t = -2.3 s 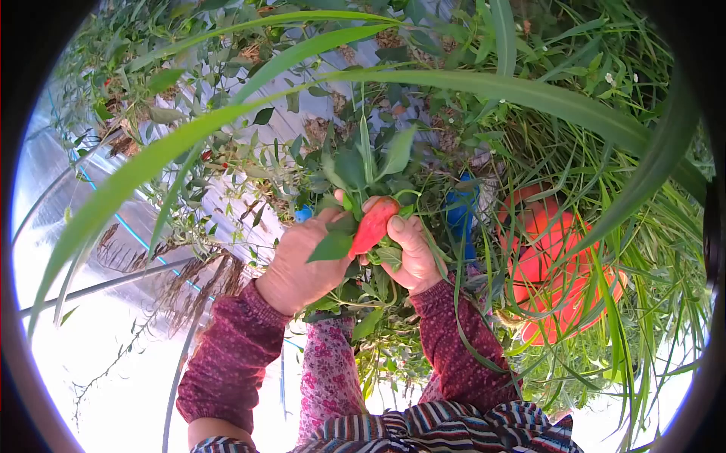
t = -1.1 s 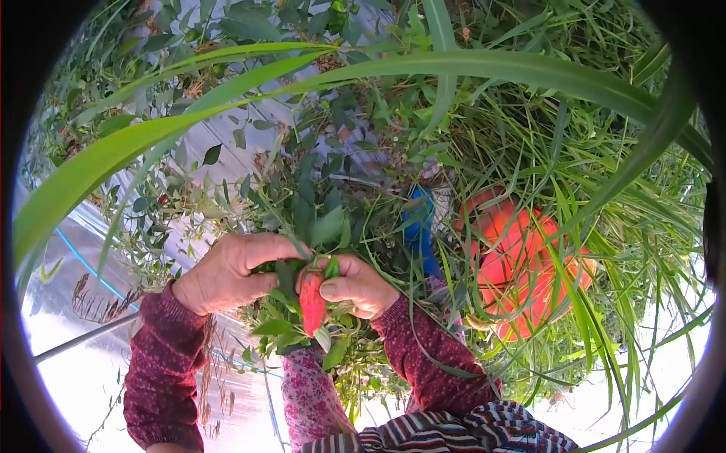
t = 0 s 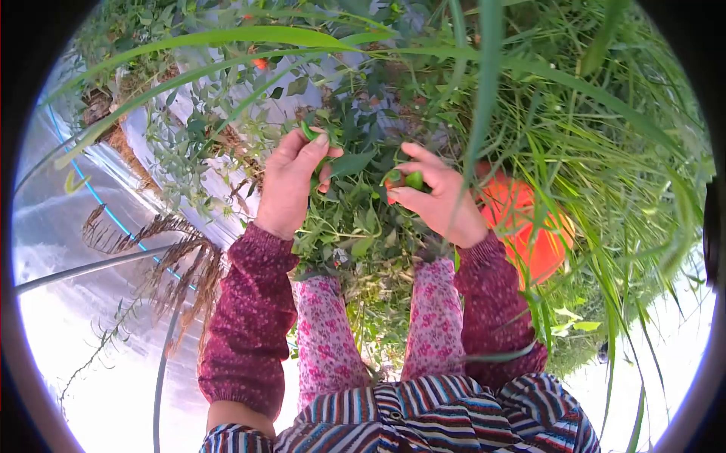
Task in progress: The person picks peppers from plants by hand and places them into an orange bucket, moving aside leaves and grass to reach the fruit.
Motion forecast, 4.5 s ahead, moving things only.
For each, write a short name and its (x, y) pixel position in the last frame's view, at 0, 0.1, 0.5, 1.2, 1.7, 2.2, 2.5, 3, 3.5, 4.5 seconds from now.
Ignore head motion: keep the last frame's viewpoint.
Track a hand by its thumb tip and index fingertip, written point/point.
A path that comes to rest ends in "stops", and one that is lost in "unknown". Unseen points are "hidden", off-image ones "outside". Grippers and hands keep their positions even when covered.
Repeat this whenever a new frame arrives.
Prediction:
orange plastic bucket: (520, 226) (520, 226) (520, 226) (520, 226) (512, 242) (518, 241) (536, 250) (610, 268) hidden outside
handful of red and green peppers: (402, 181) (398, 211) (401, 275) (554, 302) hidden hidden hidden hidden hidden hidden
green pepper: (311, 134) (319, 135) (396, 177) (570, 298) hidden hidden hidden hidden hidden hidden
left hand: (321, 138)/(327, 139) (332, 140)/(335, 142) (409, 190)/(404, 179) (573, 314)/(567, 302) (546, 294)/(541, 290) (511, 286)/(503, 280) (487, 300)/(482, 294) (371, 337)/(374, 327) (317, 302)/(322, 296) (370, 100)/(368, 88)
right hand: (399, 193)/(399, 168) (401, 220)/(394, 191) (391, 303)/(386, 276) (563, 289)/(555, 278) (508, 291)/(505, 289) (494, 273)/(491, 270) (521, 299)/(518, 294) (581, 386)/(584, 373) unknown

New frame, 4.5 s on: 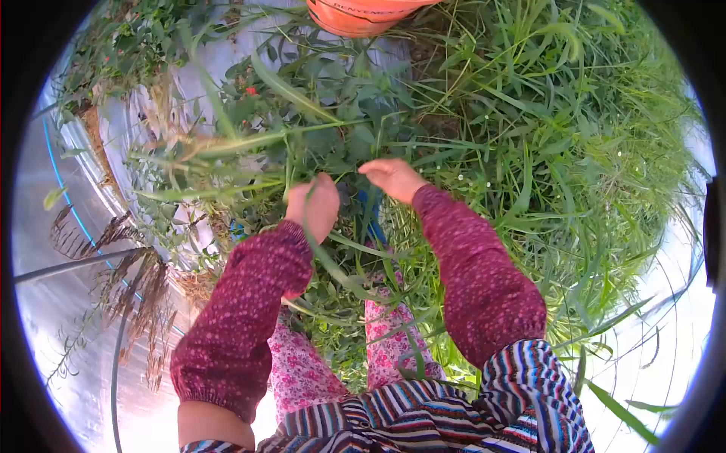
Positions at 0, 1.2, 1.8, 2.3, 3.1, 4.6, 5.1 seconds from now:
left hand: (319, 199)/(319, 186) (329, 219)/(326, 219) (330, 126)/(334, 123) (284, 185)/(273, 167) (309, 174)/(306, 155) (256, 185)/(261, 168) (174, 187)/(173, 176)
right hand: (366, 175)/(361, 172) (380, 122)/(374, 118) (368, 127)/(374, 127) (379, 188)/(375, 183) (346, 169)/(339, 144) (319, 91)/(321, 69) (369, 115)/(347, 113)

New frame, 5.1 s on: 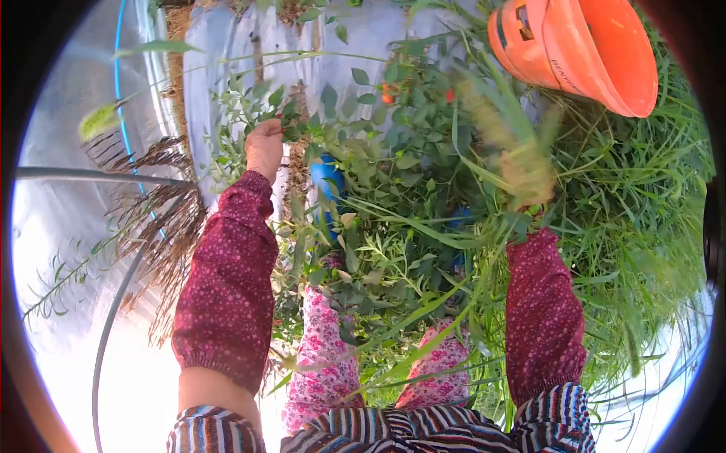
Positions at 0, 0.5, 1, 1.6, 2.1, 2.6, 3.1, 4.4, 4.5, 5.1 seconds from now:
handful of green peppers: hidden hidden hidden hidden hidden hidden (566, 197) (482, 178) (478, 179) (301, 167)
left hand: (274, 137)/(277, 124) (468, 115)/(492, 106) (491, 131)/(497, 125) (488, 151)/(482, 143) (475, 170)/(478, 164) (491, 162)/(495, 147) (456, 197)/(470, 173) (241, 155)/(245, 118) (228, 163)/(225, 135) (237, 182)/(224, 168)
right hand: (514, 163)/(492, 149) (532, 174)/(522, 162) (511, 193)/(514, 174) (514, 180)/(507, 164) (505, 170)/(500, 166) (531, 153)/(530, 151) (577, 184)/(572, 185) (477, 189)/(470, 170) (476, 190)/(470, 171) (301, 176)/(290, 155)

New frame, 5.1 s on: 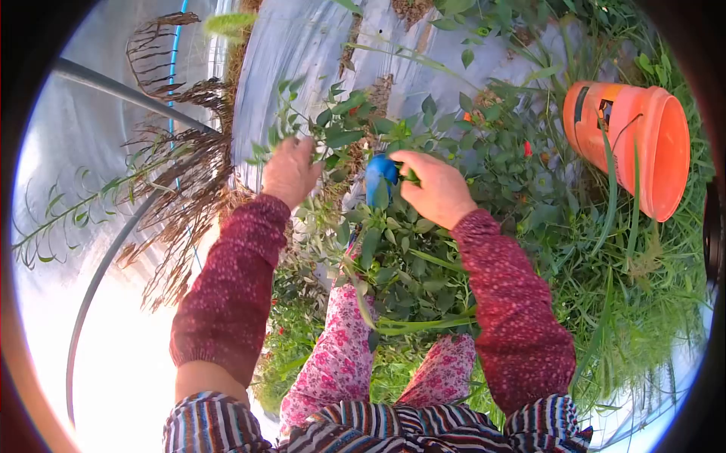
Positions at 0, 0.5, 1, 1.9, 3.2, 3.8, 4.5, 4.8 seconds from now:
small red peppers: (353, 111) (353, 111) (353, 111) (353, 111) (353, 111) (353, 111) (370, 132) (376, 141)
left hand: (313, 160)/(303, 139) (340, 200)/(341, 183) (340, 128)/(338, 122) (322, 201)/(327, 204) (359, 184)/(366, 164) (322, 197)/(310, 194) (378, 133)/(376, 132) (374, 144)/(369, 136)
right hand: (408, 185)/(399, 159) (376, 197)/(366, 188) (387, 181)/(384, 168) (402, 157)/(405, 148) (403, 164)/(401, 160) (378, 215)/(378, 210) (375, 217)/(375, 215) (374, 219)/(374, 211)

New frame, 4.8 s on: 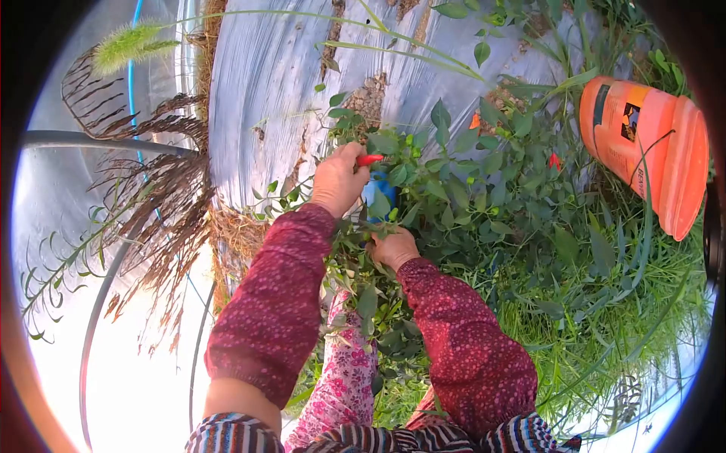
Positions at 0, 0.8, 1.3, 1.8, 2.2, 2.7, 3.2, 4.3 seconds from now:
small red peppers: (368, 160) (332, 131) (335, 124) (294, 128) (288, 185) (288, 211) (314, 247) (373, 296)
left hand: (366, 166)/(359, 156) (328, 145)/(333, 131) (336, 141)/(338, 134) (299, 150)/(294, 146) (285, 204)/(293, 188) (276, 233)/(273, 224) (319, 261)/(318, 251) (411, 357)/(399, 333)
right hand: (371, 247)/(371, 238) (372, 243)/(373, 234) (369, 245)/(374, 228) (372, 241)/(374, 228) (376, 243)/(383, 227) (377, 233)/(373, 219) (400, 232)/(397, 207) (448, 373)/(445, 346)

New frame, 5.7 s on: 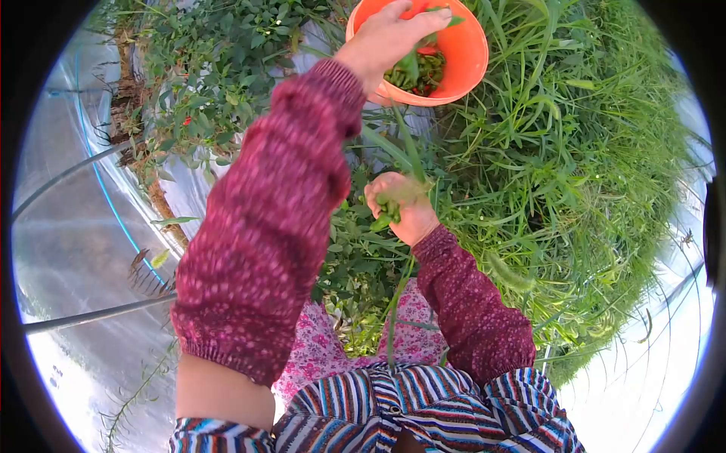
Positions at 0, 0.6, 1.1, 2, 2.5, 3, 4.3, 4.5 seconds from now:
handful of green peppers: (387, 211) (398, 198) (395, 114) hidden hidden hidden hidden hidden
left hand: (436, 21)/(417, 14) (318, 241)/(324, 223) (325, 266)/(334, 246) (279, 237)/(287, 227) (157, 195)/(164, 181) (203, 181)/(209, 167) (159, 131)/(168, 107) (163, 144)/(170, 118)
right hand: (378, 185)/(375, 192) (402, 177)/(402, 164) (396, 89)/(386, 90) (316, 238)/(317, 229) (367, 220)/(374, 207) (288, 139)/(293, 136) (219, 153)/(225, 154) (208, 157)/(213, 166)

